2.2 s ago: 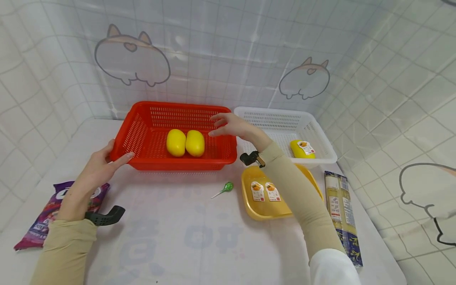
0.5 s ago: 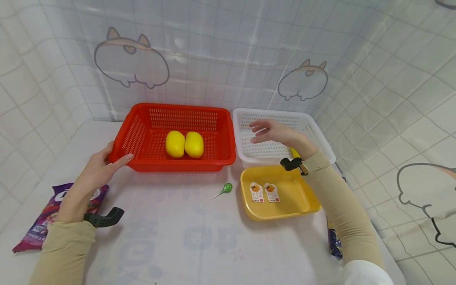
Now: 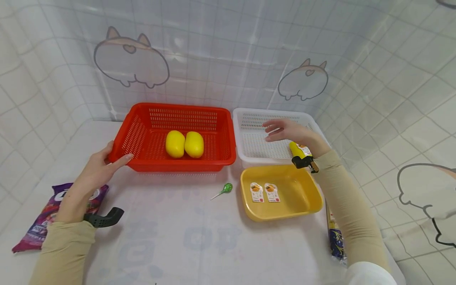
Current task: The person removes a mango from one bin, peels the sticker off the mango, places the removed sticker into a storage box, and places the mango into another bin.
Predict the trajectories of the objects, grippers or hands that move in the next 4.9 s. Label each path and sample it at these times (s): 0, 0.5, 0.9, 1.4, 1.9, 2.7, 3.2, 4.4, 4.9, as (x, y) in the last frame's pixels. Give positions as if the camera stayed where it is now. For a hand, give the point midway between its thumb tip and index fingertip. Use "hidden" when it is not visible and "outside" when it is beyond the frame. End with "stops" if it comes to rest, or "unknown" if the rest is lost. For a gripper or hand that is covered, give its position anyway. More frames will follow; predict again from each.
white fruit label sticker: (306, 150) (306, 150) (306, 150) (306, 150) (306, 150) (306, 150) (302, 148) (297, 150) (297, 145)
right hand: (258, 133) (273, 132) (283, 133) (291, 136) (294, 142) (293, 148) (293, 150) (291, 151) (290, 147)

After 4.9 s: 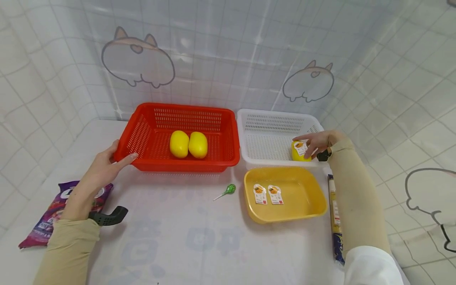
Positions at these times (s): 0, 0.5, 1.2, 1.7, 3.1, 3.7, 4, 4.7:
yellow mango: (301, 150) (300, 148) (299, 147) (299, 146) (289, 141) (282, 141) (277, 142) (271, 146)
white fruit label sticker: (301, 147) (300, 144) (300, 143) (301, 141) (292, 138) (285, 138) (281, 139) (275, 143)
right hand: (294, 149) (293, 145) (293, 143) (294, 141) (284, 136) (277, 137) (273, 138) (266, 142)

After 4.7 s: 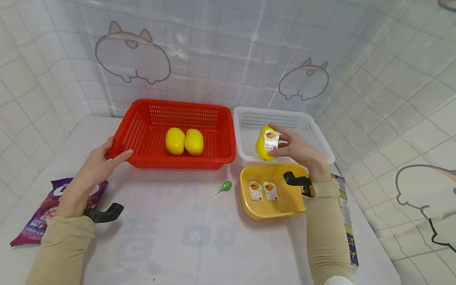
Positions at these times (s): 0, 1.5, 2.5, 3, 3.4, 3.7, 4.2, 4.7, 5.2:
yellow mango: (267, 143) (252, 156) (229, 179) (220, 191) (216, 194) (214, 195) (209, 204) (207, 210) (206, 210)
white fruit label sticker: (271, 140) (256, 155) (233, 177) (222, 189) (219, 191) (216, 193) (210, 203) (207, 208) (206, 208)
right hand: (262, 139) (247, 154) (222, 177) (212, 189) (209, 192) (205, 192) (199, 202) (196, 209) (196, 208)

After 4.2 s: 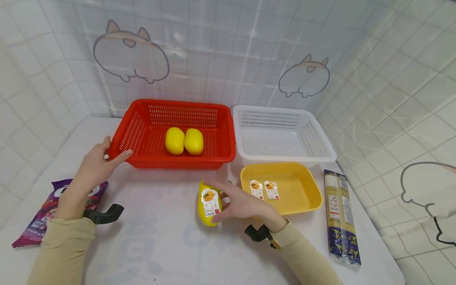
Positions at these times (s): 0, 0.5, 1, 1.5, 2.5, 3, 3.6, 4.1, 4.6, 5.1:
left hand: (110, 143) (130, 137) (177, 187) (192, 207) (203, 210) stops
right hand: (199, 202) (196, 209) (196, 208) (200, 207) (203, 204) (208, 197) stops

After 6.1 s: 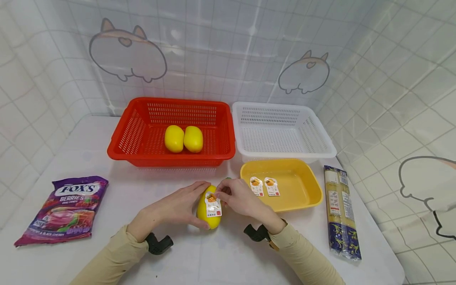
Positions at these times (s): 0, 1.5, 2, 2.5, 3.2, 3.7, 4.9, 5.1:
white fruit label sticker: (213, 204) (220, 194) (228, 186) (238, 179) (250, 173) (261, 173) (274, 176) (276, 176)
right hand: (208, 197) (217, 187) (225, 180) (235, 173) (248, 169) (260, 169) (272, 172) (274, 172)

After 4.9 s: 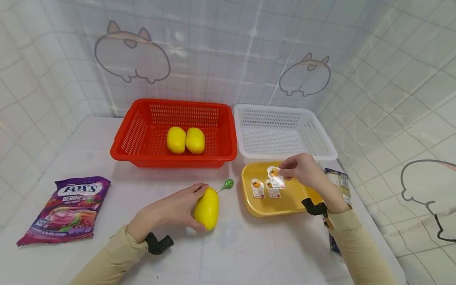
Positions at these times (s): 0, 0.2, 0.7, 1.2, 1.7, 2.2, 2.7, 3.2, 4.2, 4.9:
white fruit label sticker: (276, 177) (277, 177) (281, 181) (285, 185) (287, 188) stops
right hand: (274, 174) (276, 173) (278, 178) (282, 181) (284, 184) stops

